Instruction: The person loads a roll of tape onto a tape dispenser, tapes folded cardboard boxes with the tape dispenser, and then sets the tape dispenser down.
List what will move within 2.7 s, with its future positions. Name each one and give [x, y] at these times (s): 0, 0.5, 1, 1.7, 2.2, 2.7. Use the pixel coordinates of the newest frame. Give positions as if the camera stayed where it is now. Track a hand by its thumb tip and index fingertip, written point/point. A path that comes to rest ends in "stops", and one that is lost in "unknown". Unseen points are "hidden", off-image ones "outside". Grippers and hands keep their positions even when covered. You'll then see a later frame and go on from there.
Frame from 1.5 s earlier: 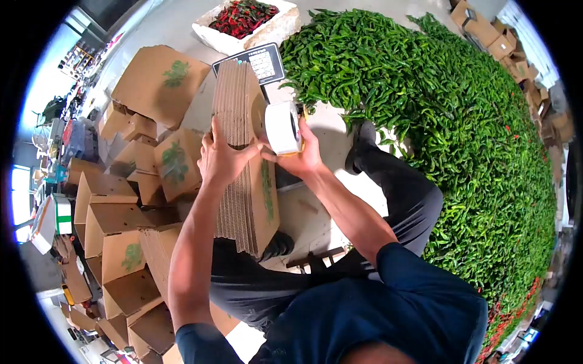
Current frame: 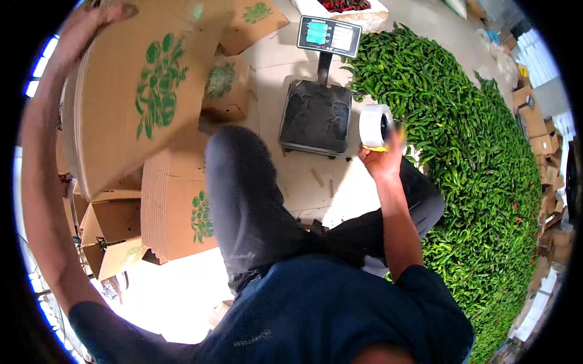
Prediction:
stack of flattened cardboard boxes: [141, 91] [191, 161] [202, 176] [204, 184] stops
yellow tape dispenser with tape roll: [380, 129] [368, 137] [354, 141] [323, 191] [315, 206] [312, 206]
left hand: [122, 9]/outside [188, 190]/[158, 152] [216, 192]/[186, 168] [189, 167]/[167, 145] [215, 127]/[206, 116] [215, 145]/[208, 136]
right hand: [394, 129]/[377, 124] [383, 134]/[369, 131] [367, 136]/[353, 139] [323, 190]/[332, 195] [318, 210]/[325, 206] [316, 214]/[320, 206]

